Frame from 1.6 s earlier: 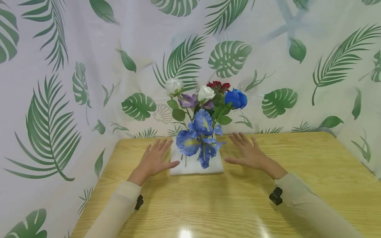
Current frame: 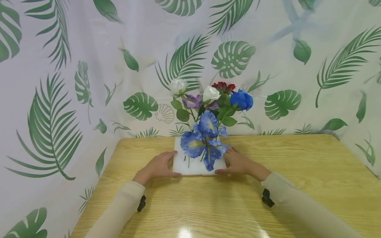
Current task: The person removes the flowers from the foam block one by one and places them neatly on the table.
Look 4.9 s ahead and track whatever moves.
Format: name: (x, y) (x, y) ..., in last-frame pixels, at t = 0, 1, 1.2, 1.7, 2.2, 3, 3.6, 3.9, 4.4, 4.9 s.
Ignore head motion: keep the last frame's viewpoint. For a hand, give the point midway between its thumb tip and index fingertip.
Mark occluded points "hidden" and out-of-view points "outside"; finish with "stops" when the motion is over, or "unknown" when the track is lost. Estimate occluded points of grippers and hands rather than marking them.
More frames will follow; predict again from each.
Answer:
white foam block: (199, 162) (224, 161) (229, 161) (240, 160) (245, 158) (249, 157) (252, 157) stops
purple iris: (193, 102) (224, 102) (230, 102) (243, 101) (250, 101) (254, 100) (257, 100) stops
blue iris: (205, 139) (243, 142) (250, 142) (265, 142) (275, 140) (281, 140) (285, 140) stops
white rose with dark stem: (210, 97) (246, 98) (252, 98) (266, 97) (274, 97) (278, 96) (282, 96) stops
left hand: (186, 159) (209, 159) (213, 159) (222, 158) (228, 157) (232, 157) (235, 157) (235, 157) (242, 148) (248, 146)
right hand: (225, 165) (244, 155) (248, 157) (259, 159) (266, 159) (269, 156) (273, 155) (274, 155) (274, 158) (272, 154)

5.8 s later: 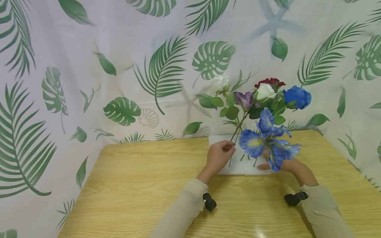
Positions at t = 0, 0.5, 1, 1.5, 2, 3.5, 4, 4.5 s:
purple iris: (244, 101) (242, 101) (245, 111) (238, 111) (236, 107) (110, 101) (112, 109) (110, 115)
left hand: (238, 144) (238, 145) (233, 146) (232, 146) (228, 142) (135, 139) (126, 148) (120, 154)

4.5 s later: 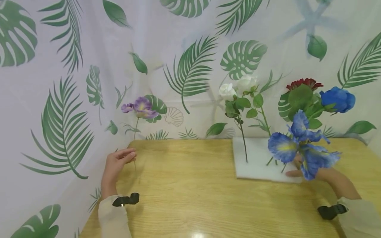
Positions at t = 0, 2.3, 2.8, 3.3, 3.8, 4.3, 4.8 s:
purple iris: (141, 110) (149, 142) stops
left hand: (146, 149) (142, 166) (143, 158) (174, 145) (233, 140) (278, 153) (286, 156)

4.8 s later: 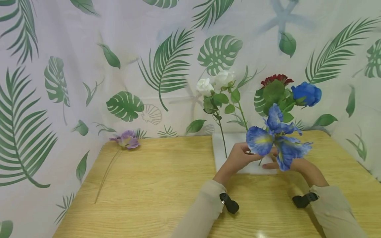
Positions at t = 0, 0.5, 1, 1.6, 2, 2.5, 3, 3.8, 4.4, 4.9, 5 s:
blue iris: (276, 137) (276, 138) (278, 137) (269, 132) (271, 119) (262, 110) (261, 105) (227, 105) (175, 102) (162, 107) (159, 109)
left hand: (263, 150) (263, 151) (264, 151) (262, 148) (259, 142) (254, 136) (252, 133) (219, 133) (177, 136) (159, 145) (156, 146)

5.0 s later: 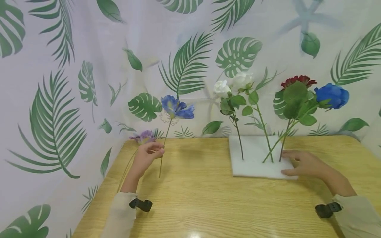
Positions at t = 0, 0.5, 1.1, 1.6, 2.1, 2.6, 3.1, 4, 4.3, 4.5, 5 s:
blue iris: (176, 110) (169, 117) (162, 127) (156, 131) (151, 134) (152, 135) (154, 137) stops
left hand: (172, 146) (164, 151) (158, 156) (156, 159) (152, 162) (152, 162) (153, 161) (153, 161) (153, 160) (153, 158) (165, 148)

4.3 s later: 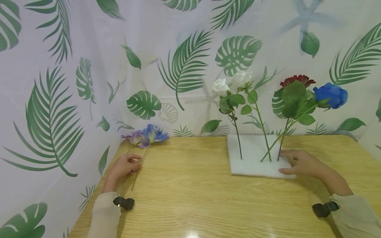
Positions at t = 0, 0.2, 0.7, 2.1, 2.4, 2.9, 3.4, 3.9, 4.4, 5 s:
white rose with dark stem: (226, 103) (226, 103) (226, 103) (226, 103) (226, 103) (226, 104) (229, 103) (227, 103) (234, 103) (238, 104)
left hand: (152, 158) (152, 156) (164, 147) (239, 131) (239, 134) (241, 136) stops

